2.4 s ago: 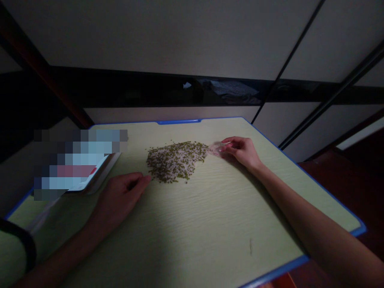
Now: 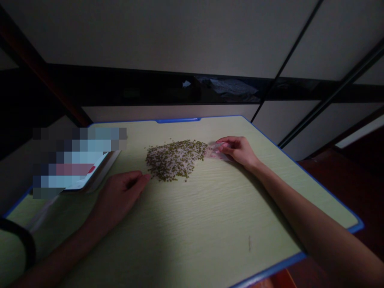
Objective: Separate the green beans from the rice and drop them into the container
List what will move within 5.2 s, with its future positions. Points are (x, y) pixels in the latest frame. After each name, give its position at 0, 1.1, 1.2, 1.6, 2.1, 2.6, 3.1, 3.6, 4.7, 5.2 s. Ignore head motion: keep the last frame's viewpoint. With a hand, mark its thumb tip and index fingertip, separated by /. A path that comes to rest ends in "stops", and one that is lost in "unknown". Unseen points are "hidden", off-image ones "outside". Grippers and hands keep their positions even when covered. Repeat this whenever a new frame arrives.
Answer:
clear pink plastic protractor: (215, 150) (215, 154) (215, 154) (214, 155) (212, 154) (210, 152) (209, 155) (209, 156) (208, 158) (206, 159)
right hand: (218, 148)/(215, 145) (216, 152)/(211, 148) (215, 153)/(211, 148) (215, 155)/(210, 150) (213, 153)/(209, 149) (211, 151)/(208, 147) (210, 154)/(206, 149) (209, 154)/(204, 149) (207, 158)/(201, 153) (206, 158)/(200, 153)

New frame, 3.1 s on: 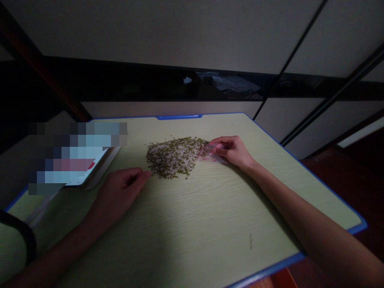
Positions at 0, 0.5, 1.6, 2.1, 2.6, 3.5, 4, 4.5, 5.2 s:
clear pink plastic protractor: (211, 152) (211, 153) (209, 156) (208, 156) (209, 159) (214, 193) (235, 235) (231, 196) (259, 246)
right hand: (211, 151)/(207, 147) (211, 151)/(206, 147) (208, 156)/(203, 150) (207, 155)/(201, 150) (209, 158)/(202, 155) (215, 192)/(206, 189) (234, 241)/(228, 235) (229, 194)/(219, 190) (257, 241)/(243, 228)

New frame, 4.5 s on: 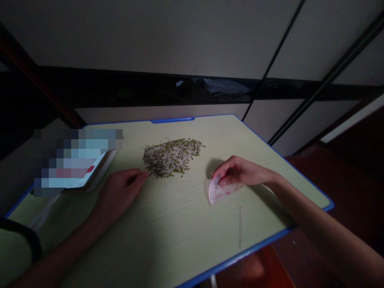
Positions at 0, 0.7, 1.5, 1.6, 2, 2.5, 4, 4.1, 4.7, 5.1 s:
clear pink plastic protractor: (222, 189) (245, 229) (249, 232) (249, 231) (251, 231) (251, 231) (222, 154) (215, 144) (211, 141) (214, 144)
right hand: (220, 187)/(211, 185) (244, 225)/(232, 216) (248, 227)/(236, 218) (248, 226)/(236, 217) (249, 226)/(236, 218) (249, 227)/(238, 218) (226, 151)/(223, 145) (218, 141)/(219, 138) (216, 140)/(214, 138) (218, 142)/(217, 139)

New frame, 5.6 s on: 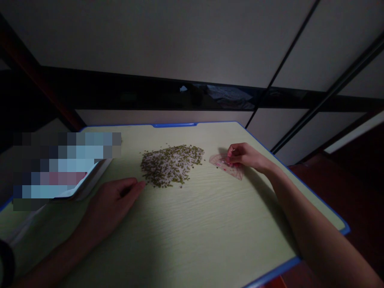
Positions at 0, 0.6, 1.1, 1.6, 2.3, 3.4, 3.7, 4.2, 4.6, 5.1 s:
clear pink plastic protractor: (227, 165) (222, 164) (219, 164) (218, 164) (214, 165) (204, 167) (205, 172) (209, 178) (219, 184) (199, 203)
small bunch of green beans: hidden hidden hidden hidden hidden hidden (197, 182) (198, 195) (198, 195) (189, 211)
right hand: (227, 162)/(230, 159) (223, 161)/(226, 158) (219, 162)/(220, 160) (216, 161)/(218, 159) (213, 161)/(214, 159) (206, 165)/(202, 162) (205, 170)/(200, 167) (205, 177)/(207, 172) (216, 180)/(226, 184) (198, 197)/(211, 198)

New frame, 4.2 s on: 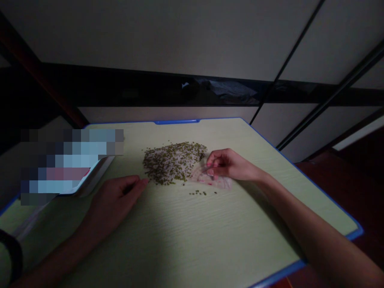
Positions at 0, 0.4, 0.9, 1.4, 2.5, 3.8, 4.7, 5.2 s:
clear pink plastic protractor: (212, 175) (223, 182) (202, 201) (184, 227) (156, 248) outside outside outside
small bunch of green beans: (202, 193) (202, 193) (192, 209) (174, 241) (171, 260) outside outside outside
right hand: (208, 175)/(210, 170) (220, 177)/(229, 181) (201, 195)/(214, 196) (185, 222)/(199, 218) (153, 242)/(147, 233) outside/(166, 286) outside outside

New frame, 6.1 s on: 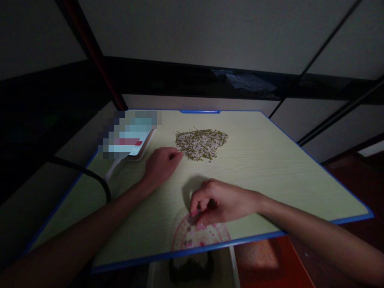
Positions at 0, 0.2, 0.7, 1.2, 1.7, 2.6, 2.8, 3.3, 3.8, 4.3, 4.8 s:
clear pink plastic protractor: (199, 234) (201, 226) (228, 129) (273, 114) (277, 113) (242, 128) (249, 129) (239, 129) (208, 165) (210, 158) (215, 148)
right hand: (197, 237)/(195, 225) (198, 228)/(193, 218) (233, 123)/(232, 130) (272, 112)/(272, 115) (272, 113)/(272, 117) (245, 125)/(246, 127) (252, 123)/(253, 125) (244, 127)/(242, 130) (215, 170)/(205, 166) (216, 163)/(206, 159) (218, 151)/(210, 149)

